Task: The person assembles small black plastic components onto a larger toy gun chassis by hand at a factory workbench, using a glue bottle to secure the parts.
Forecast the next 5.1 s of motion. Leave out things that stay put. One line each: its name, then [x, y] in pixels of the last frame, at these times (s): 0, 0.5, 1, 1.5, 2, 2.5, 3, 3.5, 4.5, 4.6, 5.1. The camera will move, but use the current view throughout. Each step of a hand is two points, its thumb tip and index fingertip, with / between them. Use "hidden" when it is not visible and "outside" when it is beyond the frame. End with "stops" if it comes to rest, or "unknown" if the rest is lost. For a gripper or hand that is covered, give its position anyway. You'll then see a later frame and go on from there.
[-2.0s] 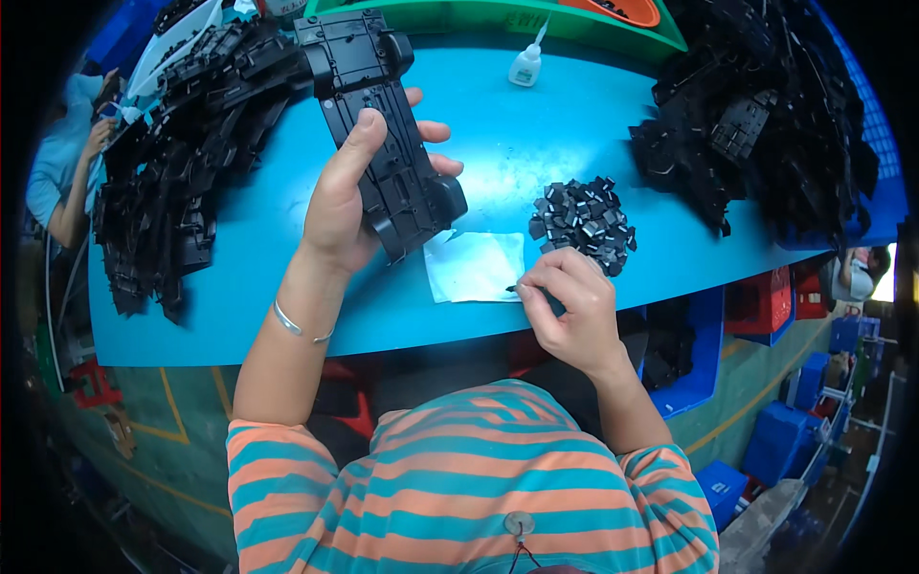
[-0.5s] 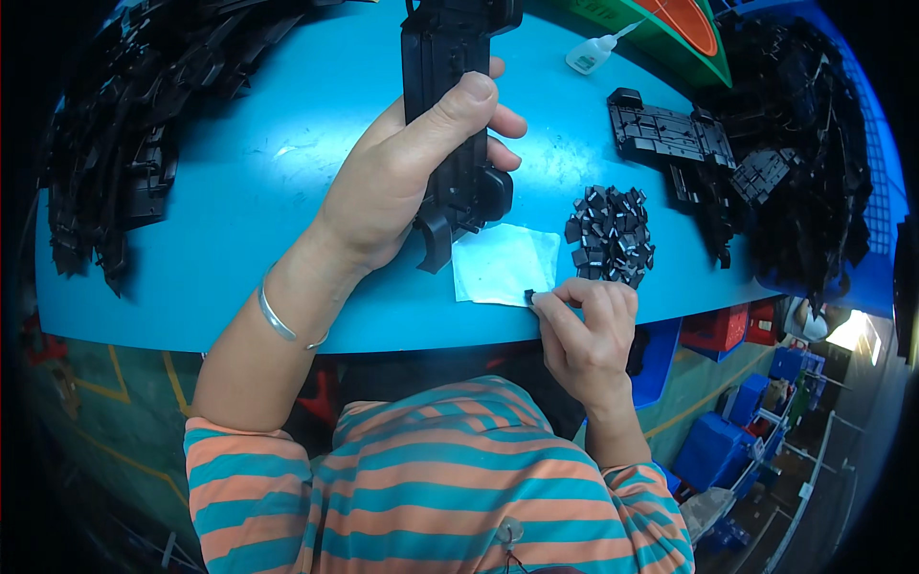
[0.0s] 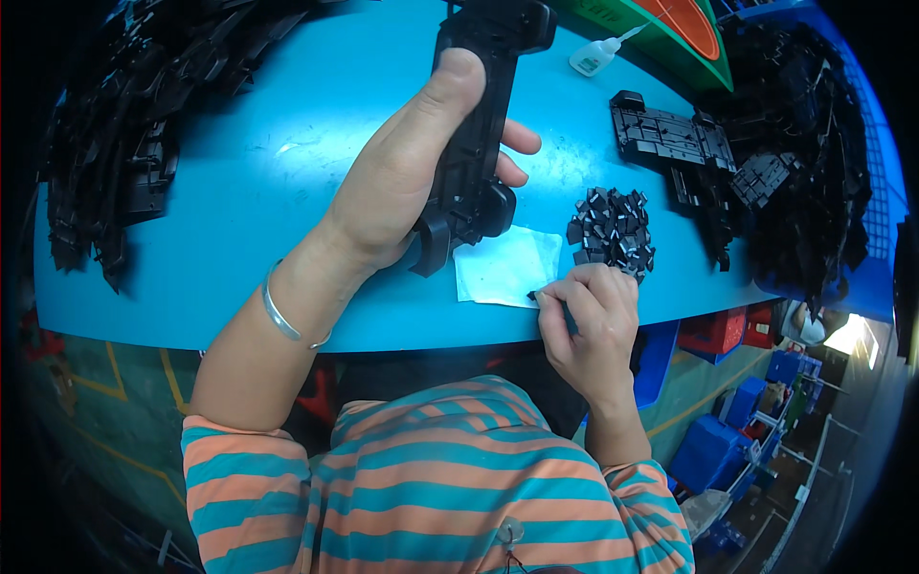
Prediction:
black plastic toy chassis: [471, 122] [467, 105] [439, 90] [461, 104] [561, 204] [548, 265] [436, 98] [481, 120] [508, 128] [508, 128] [514, 122]
small black plastic piece: [533, 296] [537, 291] [567, 276] [601, 262] [663, 74] [622, 101] [614, 174] [628, 208] [499, 302] [498, 302] [490, 303]
left hand: [468, 59]/[514, 107] [399, 38]/[507, 79] [372, 35]/[482, 84] [470, 75]/[463, 70] [548, 246]/[546, 201] [569, 316]/[591, 142] [344, 56]/[481, 52] [413, 63]/[537, 99] [465, 92]/[550, 122] [465, 91]/[549, 121] [477, 104]/[552, 124]
right hand: [548, 301]/[555, 295] [548, 295]/[555, 291] [579, 278]/[583, 275] [608, 261]/[606, 260] [691, 84]/[678, 91] [640, 100]/[627, 110] [626, 176]/[616, 178] [645, 240]/[637, 243] [512, 294]/[514, 289] stops

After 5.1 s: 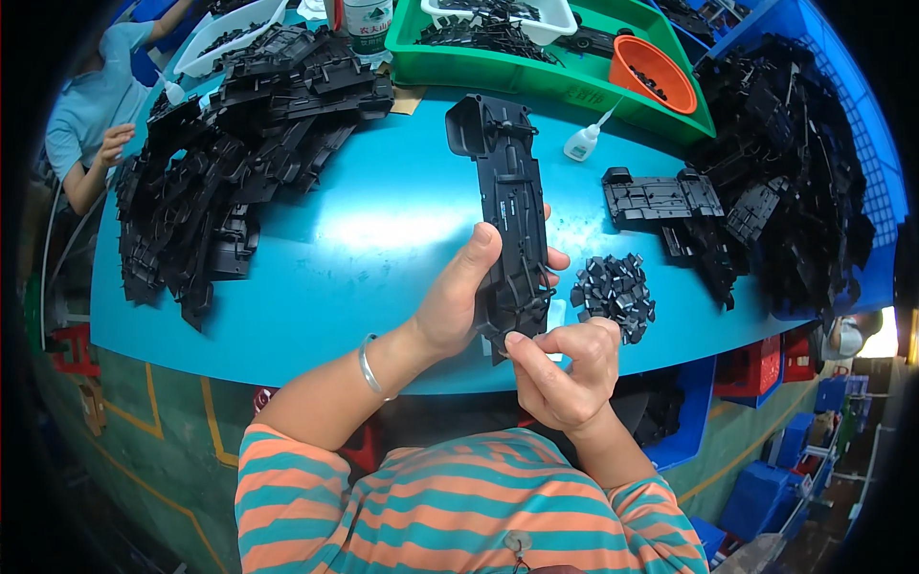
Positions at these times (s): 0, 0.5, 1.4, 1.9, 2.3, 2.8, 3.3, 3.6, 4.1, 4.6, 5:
black plastic toy chassis: [510, 218] [510, 219] [510, 212] [514, 215] [519, 213] [484, 177] [490, 182] [470, 179] [476, 183] [489, 195] [495, 196]
small black plastic piece: [503, 352] [501, 355] [504, 350] [502, 348] [498, 347] [483, 302] [484, 306] [477, 302] [481, 306] stops
small black plastic piece: hidden hidden hidden hidden hidden hidden [588, 294] [586, 309] [581, 333] [557, 349] [551, 351]
left hand: [478, 213]/[543, 213] [486, 225]/[542, 212] [487, 239]/[539, 205] [498, 264]/[540, 209] [498, 262]/[545, 214] [469, 214]/[515, 181] [479, 227]/[513, 180] [454, 203]/[499, 174] [462, 205]/[507, 175] [466, 201]/[510, 177] [470, 207]/[516, 178]
right hand: [525, 350]/[512, 338] [518, 348]/[510, 342] [519, 348]/[518, 343] [520, 347]/[517, 347] [522, 352]/[514, 347] [580, 296]/[584, 283] [595, 296]/[596, 294] [589, 311]/[585, 298] [584, 335]/[580, 318] [572, 350]/[573, 346] [567, 360]/[560, 348]

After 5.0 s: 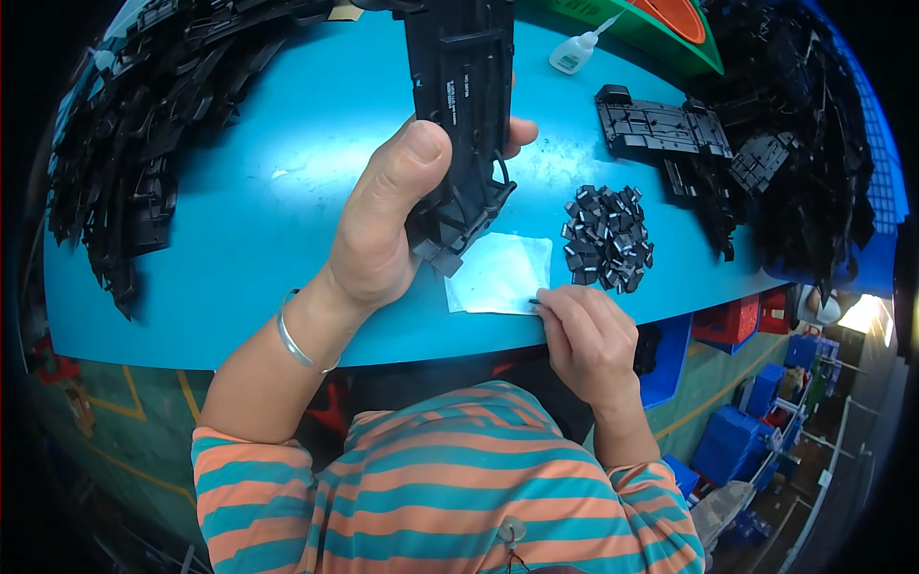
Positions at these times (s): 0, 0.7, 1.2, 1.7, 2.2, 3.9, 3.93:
small black plastic piece: [447, 264] [448, 265] [448, 265] [444, 266] [445, 270] [443, 282] [442, 282]
small black plastic piece: [534, 301] [528, 308] [535, 300] [530, 302] [532, 302] [607, 276] [610, 274]
right hand: [553, 312]/[545, 298] [544, 320]/[542, 312] [548, 305]/[552, 302] [547, 297]/[553, 301] [545, 303]/[549, 298] [612, 278]/[605, 274] [619, 277]/[608, 272]

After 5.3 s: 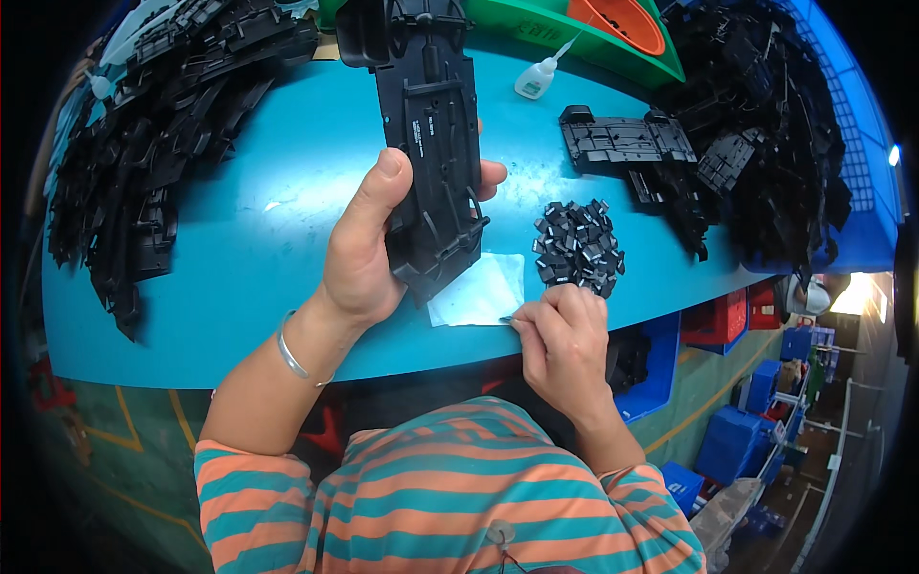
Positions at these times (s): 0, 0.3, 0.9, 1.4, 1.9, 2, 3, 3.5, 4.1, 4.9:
small black plastic piece: [507, 319] [505, 321] [501, 295] [509, 310] [582, 292] [582, 293] [507, 307] [506, 314] [573, 292] [593, 266]
right hand: [525, 321]/[526, 317] [522, 325]/[524, 322] [523, 301]/[520, 297] [529, 315]/[530, 309] [588, 294]/[576, 298] [589, 296]/[578, 298] [522, 316]/[524, 308] [522, 318]/[520, 314] [574, 290]/[568, 289] [595, 257]/[589, 253]

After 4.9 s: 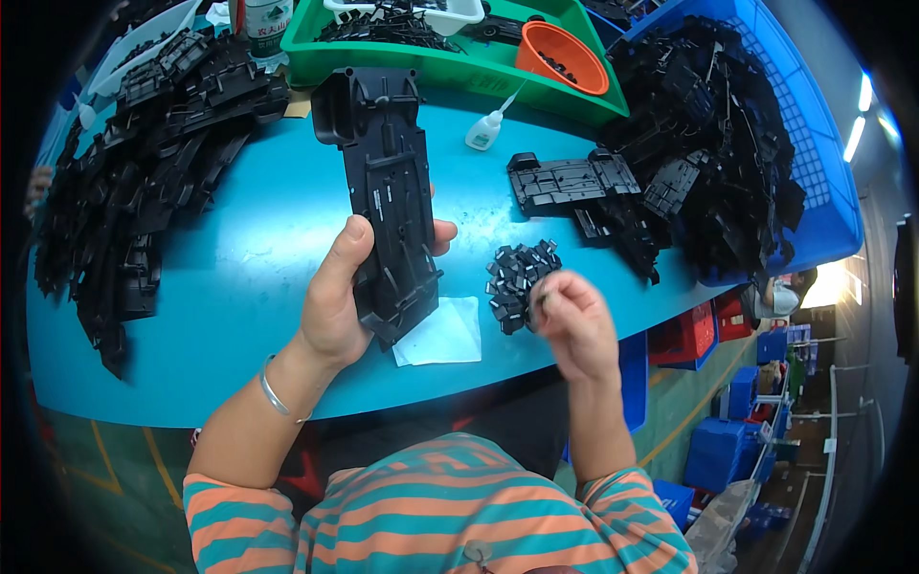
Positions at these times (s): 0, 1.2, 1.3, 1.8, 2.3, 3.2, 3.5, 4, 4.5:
black plastic toy chassis: [388, 198] [355, 187] [357, 189] [370, 195] [373, 194] [378, 196] stops
small black plastic piece: [388, 337] [371, 328] [374, 329] [379, 329] [380, 331] stops
small black plastic piece: [544, 301] [507, 187] hidden hidden hidden hidden hidden hidden hidden
small white glue bottle: [484, 131] [526, 146] [559, 203] [577, 343] [563, 338] [558, 339] stops
left hand: [354, 208]/[424, 190] [313, 191]/[395, 179] [313, 191]/[396, 176] [325, 192]/[402, 176] [328, 191]/[408, 175] [334, 195]/[412, 177] stops
right hand: [546, 293]/[540, 290] [521, 188]/[525, 182] [566, 241]/[566, 239] [603, 369]/[598, 360] [599, 364]/[596, 353] [605, 366]/[605, 352] stops

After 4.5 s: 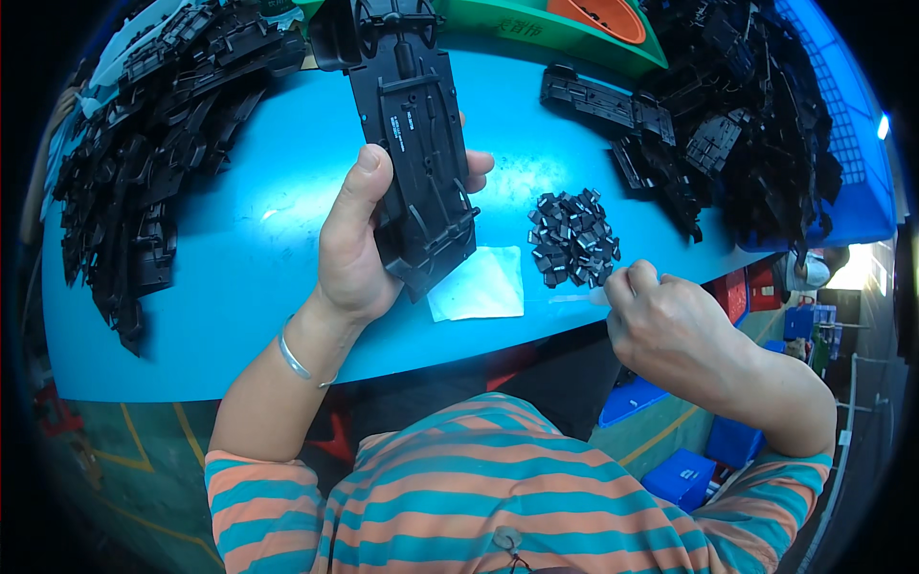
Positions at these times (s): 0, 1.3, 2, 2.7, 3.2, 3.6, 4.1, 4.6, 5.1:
black plastic toy chassis: [411, 136] [406, 137] [389, 131] [369, 120] [383, 124] [398, 127] [399, 128] [410, 147] [416, 155]
small black plastic piece: [416, 287] [414, 289] [407, 278] [397, 268] [406, 274] [413, 280] [411, 284] [425, 289] [423, 292]
small black plastic piece: hidden hidden hidden [469, 72] [507, 84] [514, 289] [505, 299] [553, 273] [565, 262]
small white glue bottle: [603, 296] [607, 298] [602, 199] [485, 42] stops
left hand: [361, 132]/[448, 119] [359, 137]/[449, 122] [338, 131]/[430, 113] [321, 127]/[415, 103] [325, 124]/[424, 107] [341, 124]/[436, 109] [341, 124]/[439, 111] [356, 130]/[449, 127] [356, 134]/[450, 132]
right hand: [652, 323]/[650, 304] [646, 325]/[645, 311] [597, 236]/[601, 230] [476, 70]/[476, 65] [517, 84]/[517, 80] [538, 286]/[536, 281] [525, 300]/[519, 294] [564, 270]/[558, 262] [573, 265]/[563, 258]

